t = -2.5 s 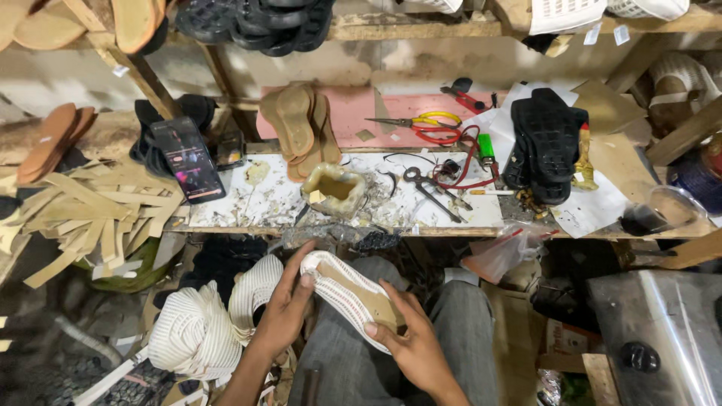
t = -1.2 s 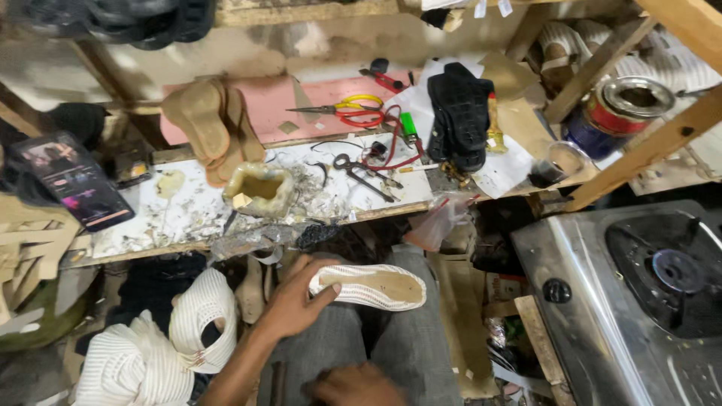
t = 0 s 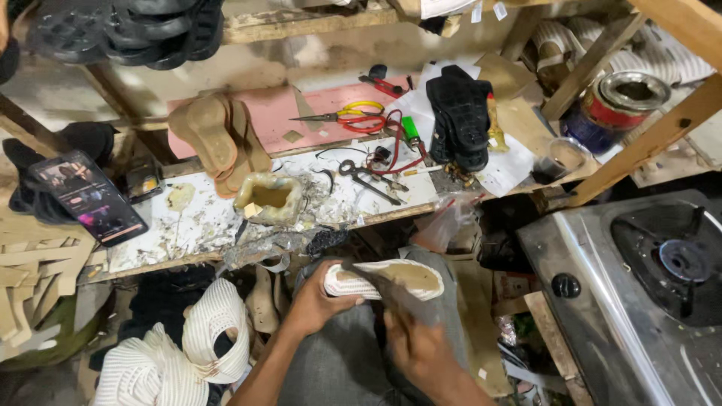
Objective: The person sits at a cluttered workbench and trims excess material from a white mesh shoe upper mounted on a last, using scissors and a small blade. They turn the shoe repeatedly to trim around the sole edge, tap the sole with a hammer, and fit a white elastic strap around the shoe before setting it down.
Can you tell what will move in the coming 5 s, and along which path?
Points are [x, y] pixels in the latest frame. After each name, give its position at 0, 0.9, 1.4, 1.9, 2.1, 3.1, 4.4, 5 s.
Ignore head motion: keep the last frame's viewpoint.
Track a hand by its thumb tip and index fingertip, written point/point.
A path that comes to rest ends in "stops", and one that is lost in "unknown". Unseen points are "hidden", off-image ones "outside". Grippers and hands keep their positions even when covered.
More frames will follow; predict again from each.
white mesh shoe on a last: [381, 280] [383, 289] [379, 287] [384, 284] [383, 281] [379, 283] [381, 230] [347, 254]
hammer with black-wrapped handle: [395, 300] [458, 286] [507, 303] [467, 306] [455, 317] [476, 276] [282, 384] [282, 384]
left hand: [360, 300]/[346, 267] [392, 308]/[377, 269] [370, 286]/[370, 268] [389, 306]/[374, 270] [388, 306]/[374, 271] [383, 308]/[371, 266] [337, 208]/[389, 206] [297, 174]/[337, 165]
right hand: [375, 316]/[371, 291] [454, 291]/[448, 294] [478, 308]/[488, 293] [454, 342]/[464, 319] [440, 347]/[447, 326] [426, 295]/[433, 274] [390, 294]/[402, 259] [385, 283]/[352, 290]

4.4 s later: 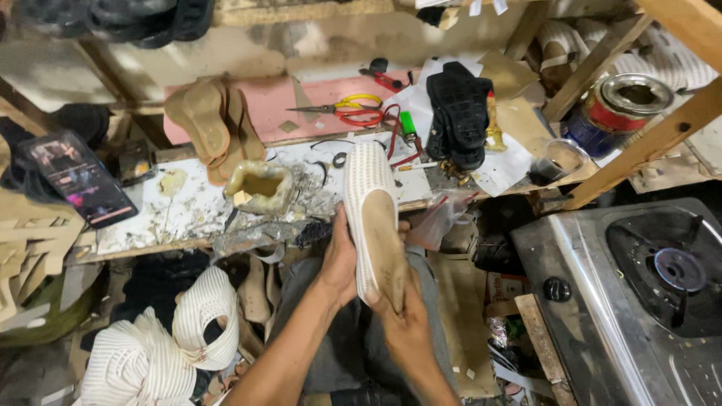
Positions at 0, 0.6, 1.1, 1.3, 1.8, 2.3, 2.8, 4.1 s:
white mesh shoe on a last: [375, 226] [339, 248] [287, 252] [291, 262] [287, 266] [288, 268] [295, 271] [285, 271]
dark metal pincers: [342, 161] [342, 161] [342, 161] [342, 161] [342, 161] [352, 169] [375, 169] [350, 165]
left hand: [332, 202]/[384, 202] [292, 165]/[333, 158] [255, 184]/[291, 179] [240, 197]/[280, 201] [236, 208]/[268, 204] [239, 202]/[284, 219] [292, 221]/[303, 221] [263, 221]/[280, 224]
right hand: [381, 290]/[395, 256] [377, 279]/[344, 284] [344, 241]/[337, 226] [314, 253]/[306, 235] [316, 295]/[316, 264] [365, 192]/[365, 172] [371, 181]/[373, 172] [364, 199]/[366, 177]

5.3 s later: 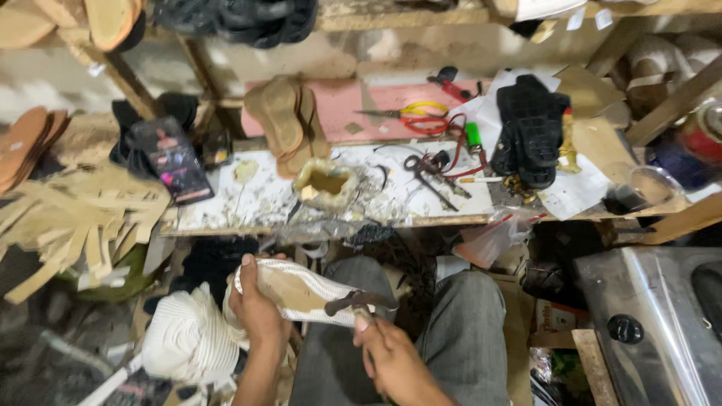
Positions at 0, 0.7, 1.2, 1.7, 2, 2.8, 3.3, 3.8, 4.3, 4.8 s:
white mesh shoe on a last: [299, 292] [322, 302] [319, 295] [335, 252] [348, 255] [376, 257] [376, 284] [368, 294] stops
hammer with black-wrapped handle: [363, 314] [428, 186] stops
left hand: [248, 256]/[267, 255] [274, 254]/[314, 249] [278, 248]/[308, 243] [273, 177]/[314, 180] [288, 177]/[325, 181] [345, 182]/[371, 187] [351, 209]/[381, 217] [342, 219]/[371, 222] [342, 221]/[370, 229] [343, 220]/[374, 229]
right hand: [370, 323]/[370, 348] [357, 198]/[353, 171] [332, 205]/[337, 193] [405, 269]/[359, 250] [408, 284]/[374, 265] [455, 320]/[407, 284] [586, 340]/[553, 324] [616, 335]/[597, 318] [614, 330]/[605, 312] [612, 329]/[602, 315]

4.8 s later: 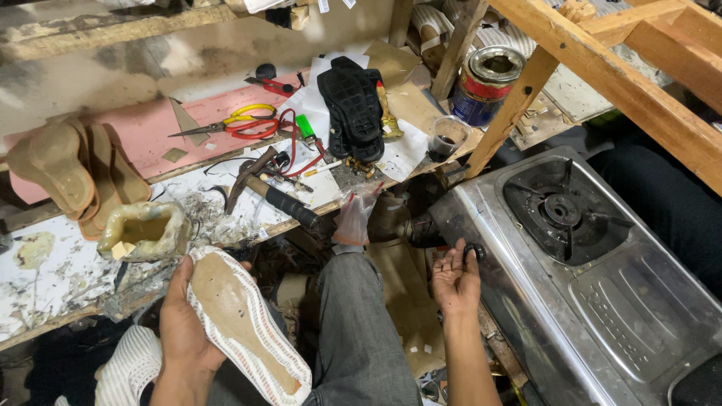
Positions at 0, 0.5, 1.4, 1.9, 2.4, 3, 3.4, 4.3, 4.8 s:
white mesh shoe on a last: [245, 325] [245, 326] [252, 318] [287, 295] [268, 203] [308, 309] [343, 309] [316, 264] [265, 206]
left hand: [184, 261]/[225, 256] [183, 262]/[222, 254] [193, 255]/[231, 249] [199, 234]/[258, 224] [164, 257]/[202, 231] [283, 347]/[272, 285] [224, 327]/[224, 306] [282, 321]/[289, 304] outside/[127, 404]
right hand: [472, 253]/[463, 244] [472, 253]/[465, 246] [472, 253]/[447, 248] [338, 288]/[314, 275] [310, 230]/[317, 195] [411, 221]/[407, 226] [368, 262]/[374, 243] [348, 287]/[357, 249] [285, 219]/[277, 191]

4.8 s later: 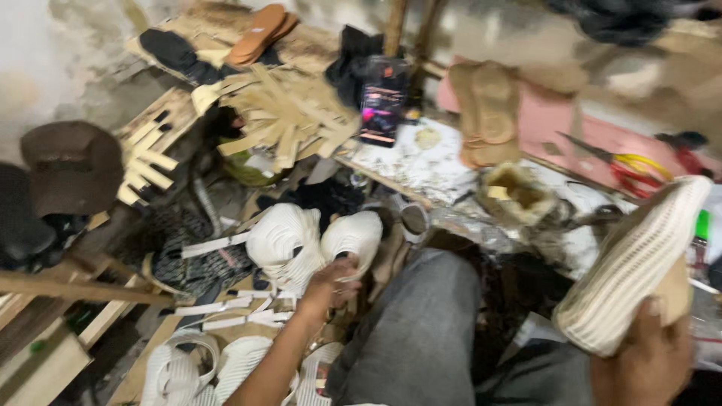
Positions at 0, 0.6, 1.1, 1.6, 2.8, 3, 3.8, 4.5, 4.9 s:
white mesh shoe on a last: [632, 271] [665, 309] [676, 270] [647, 284] [521, 316] [504, 309] [473, 380] [466, 390] [420, 374]
white elastic strap with buckle: [257, 318] [257, 318] [276, 305] [264, 293] [590, 365] outside [486, 389] outside [437, 395]
left hand: [347, 271]/[354, 263] [313, 335]/[310, 305] [284, 318]/[277, 308] [185, 272]/[195, 255] [513, 309]/[503, 305] [490, 302]/[494, 297] [440, 366]/[451, 350] [430, 382]/[446, 363] [395, 370]/[411, 364]
right hand: [649, 302]/[657, 270] [697, 325]/[680, 309] [708, 300]/[681, 281] [665, 315]/[678, 279] [526, 362]/[519, 344] [608, 403]/[606, 371] outside/[492, 399] outside outside

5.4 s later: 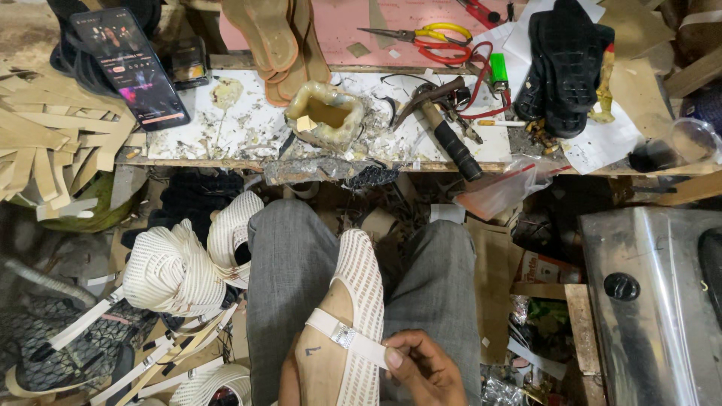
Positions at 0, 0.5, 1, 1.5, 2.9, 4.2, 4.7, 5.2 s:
white mesh shoe on a last: [344, 321] [364, 287] [432, 254] [439, 261] [443, 266] [436, 256] [413, 267] [391, 134]
white elastic strap with buckle: [346, 337] [354, 300] [421, 268] [446, 272] [452, 276] [444, 272] [426, 300] [389, 153]
left hand: [319, 328]/[338, 313] [323, 298]/[340, 281] [387, 266]/[395, 254] [401, 281]/[404, 278] [407, 283]/[402, 288] [390, 280]/[389, 284] [389, 315]/[384, 263] [383, 165]/[398, 156]
right hand: [392, 356]/[388, 349] [402, 320]/[401, 311] [424, 308]/[428, 277] [457, 303]/[430, 275] [470, 307]/[419, 284] [458, 299]/[411, 282] [441, 308]/[408, 290] [406, 197]/[436, 152]

